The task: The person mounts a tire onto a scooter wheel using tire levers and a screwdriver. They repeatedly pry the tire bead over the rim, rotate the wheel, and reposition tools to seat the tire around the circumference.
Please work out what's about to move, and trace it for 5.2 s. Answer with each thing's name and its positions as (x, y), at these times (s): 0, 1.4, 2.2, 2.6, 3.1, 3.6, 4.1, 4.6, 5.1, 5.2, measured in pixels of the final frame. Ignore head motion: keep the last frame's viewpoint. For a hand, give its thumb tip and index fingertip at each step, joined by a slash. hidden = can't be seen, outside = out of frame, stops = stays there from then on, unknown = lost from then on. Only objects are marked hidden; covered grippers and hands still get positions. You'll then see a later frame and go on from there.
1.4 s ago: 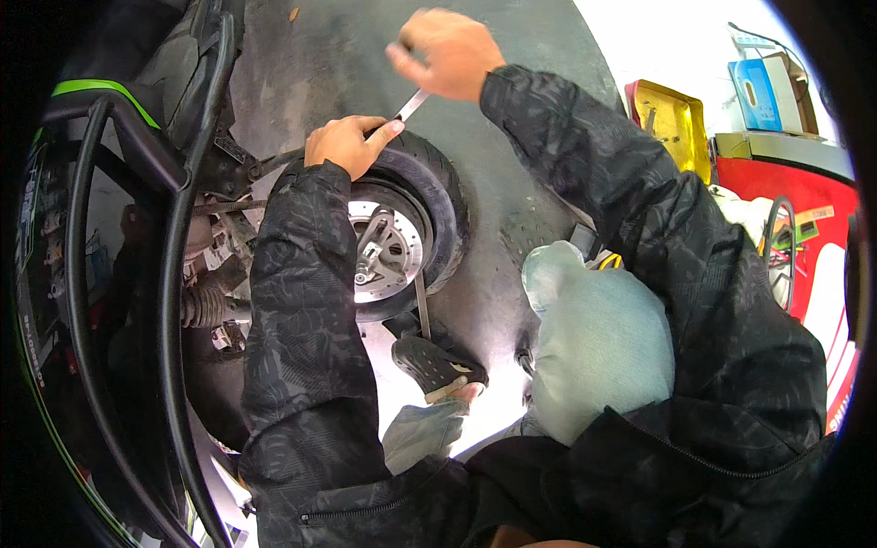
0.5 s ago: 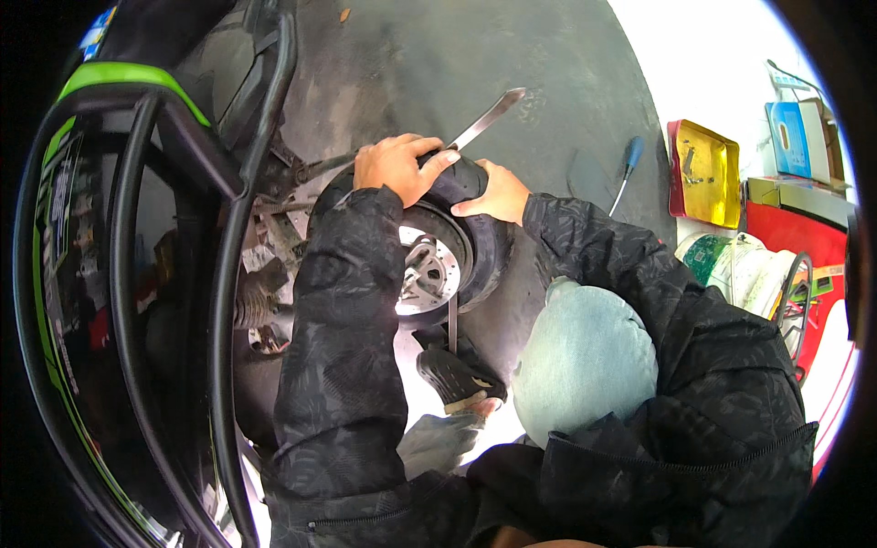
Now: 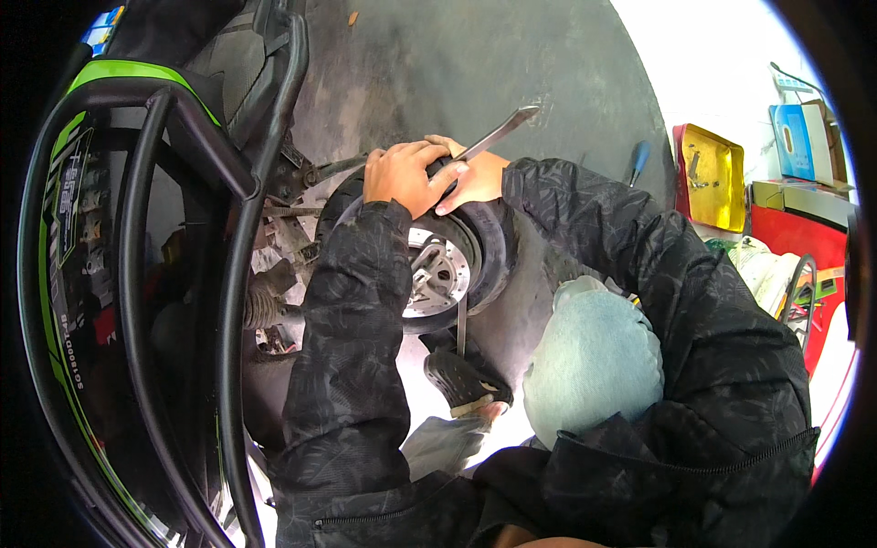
flat steel tire lever: (482, 144) hidden (476, 141) (471, 139) (464, 139) stops
flat steel tire lever: hidden (631, 289) (654, 272) (606, 178) (519, 237) (450, 217) (431, 224) (432, 221) hidden hidden
right hand: (444, 213)/(426, 146) (600, 298)/(608, 317) (641, 263)/(642, 280) (611, 168)/(586, 153) (549, 242)/(560, 254) (471, 218)/(490, 228) (458, 223)/(479, 232) (443, 226)/(465, 237) (435, 231)/(455, 243) (434, 229)/(454, 240)

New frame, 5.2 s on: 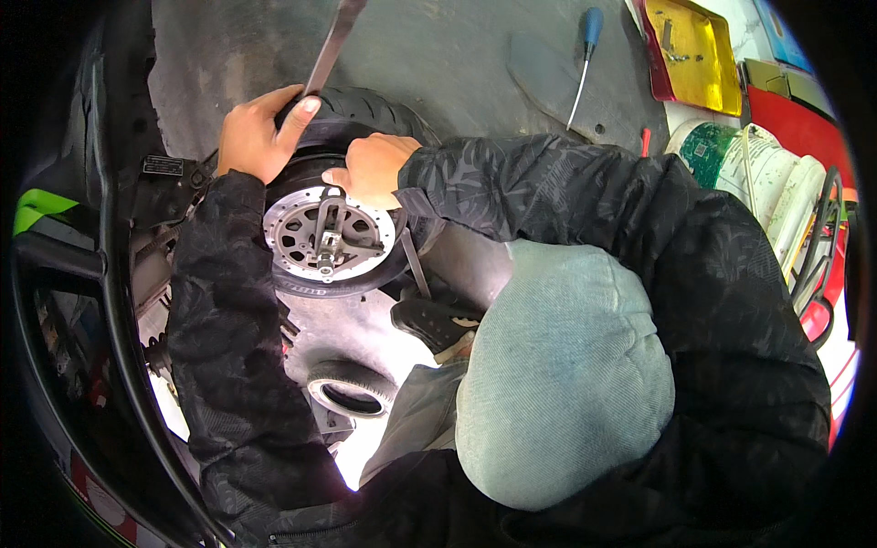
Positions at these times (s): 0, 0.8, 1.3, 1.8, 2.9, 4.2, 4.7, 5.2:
flat steel tire lever: (326, 58) (376, 46) (414, 121) (449, 197) stops
flat steel tire lever: hidden hidden hidden hidden (234, 154) (215, 116) (226, 130) (227, 126)
left hand: (317, 100)/(299, 91) (343, 89)/(307, 97) (306, 99)/(300, 84) (251, 130)/(248, 123) (247, 137)/(251, 137) (227, 141)/(243, 124) (236, 146)/(243, 131) (237, 147)/(243, 132)
right hand: (332, 180)/(366, 181) (333, 218)/(368, 210) (308, 151)/(325, 138) (250, 116)/(247, 108) (194, 122)/(199, 101) (490, 155)/(469, 143) (352, 125)/(346, 80) (347, 160)/(325, 78)

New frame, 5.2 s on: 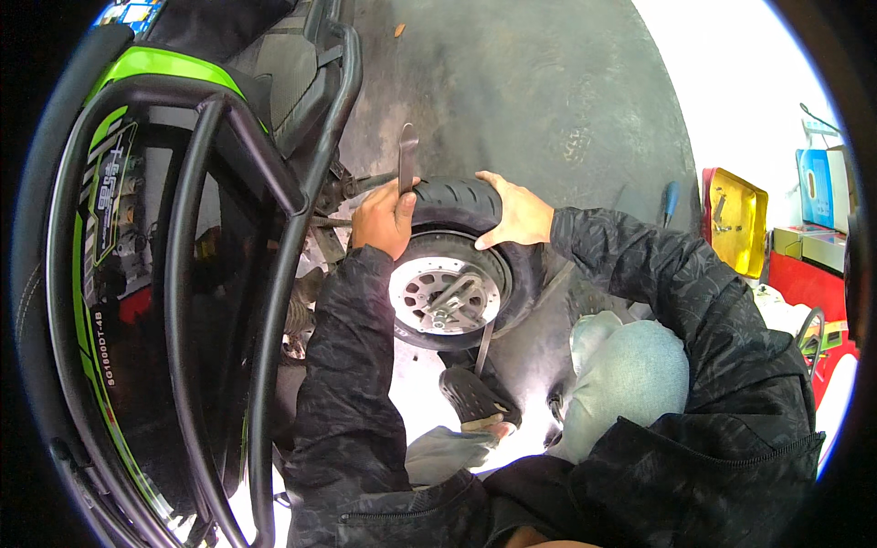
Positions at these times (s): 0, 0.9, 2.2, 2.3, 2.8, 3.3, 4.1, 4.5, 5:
flat steel tire lever: (555, 282) (566, 267) (503, 338) (493, 345) (493, 327) (490, 324) (474, 340) (463, 352) (442, 370)
left hand: (414, 193)/(413, 181) (410, 193)/(410, 178) (410, 174)/(407, 160) (410, 175)/(408, 159) (421, 176)/(407, 171) (427, 177)/(410, 172) (441, 179)/(422, 171) stops
right hand: (481, 245)/(484, 172) (581, 268)/(573, 251) (525, 328)/(546, 321) (519, 331)/(538, 324) (504, 320)/(524, 314) (494, 322)/(515, 316) (491, 343)/(508, 339) (475, 365)/(486, 367) (436, 371)/(447, 382)

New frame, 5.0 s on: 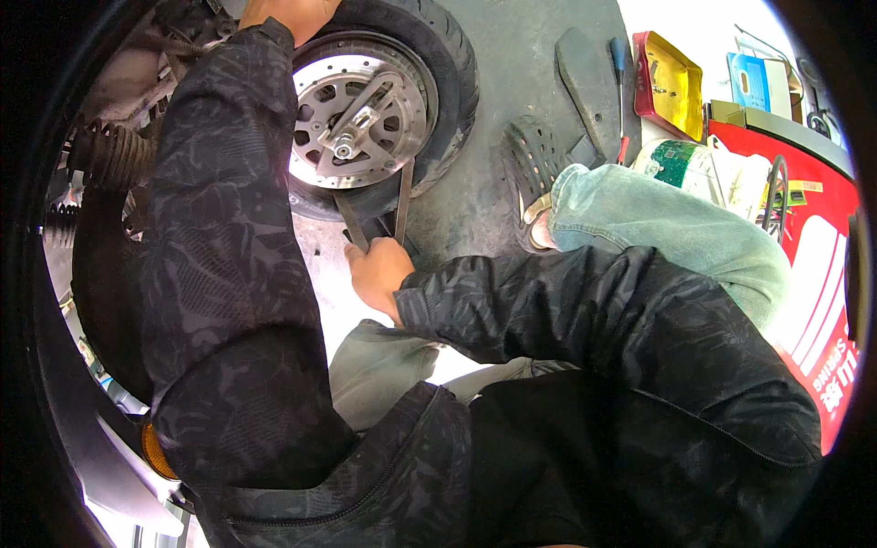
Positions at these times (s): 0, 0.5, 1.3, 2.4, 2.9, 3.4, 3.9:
flat steel tire lever: (356, 236) (343, 245) (339, 240) (347, 243) (347, 247) (352, 263) (352, 263)
right hand: (347, 248)/(365, 266) (333, 286)/(352, 296) (322, 306)/(319, 297) (351, 290)/(374, 288) (352, 269)/(387, 267) (385, 223)/(402, 227) (390, 227)/(407, 228)

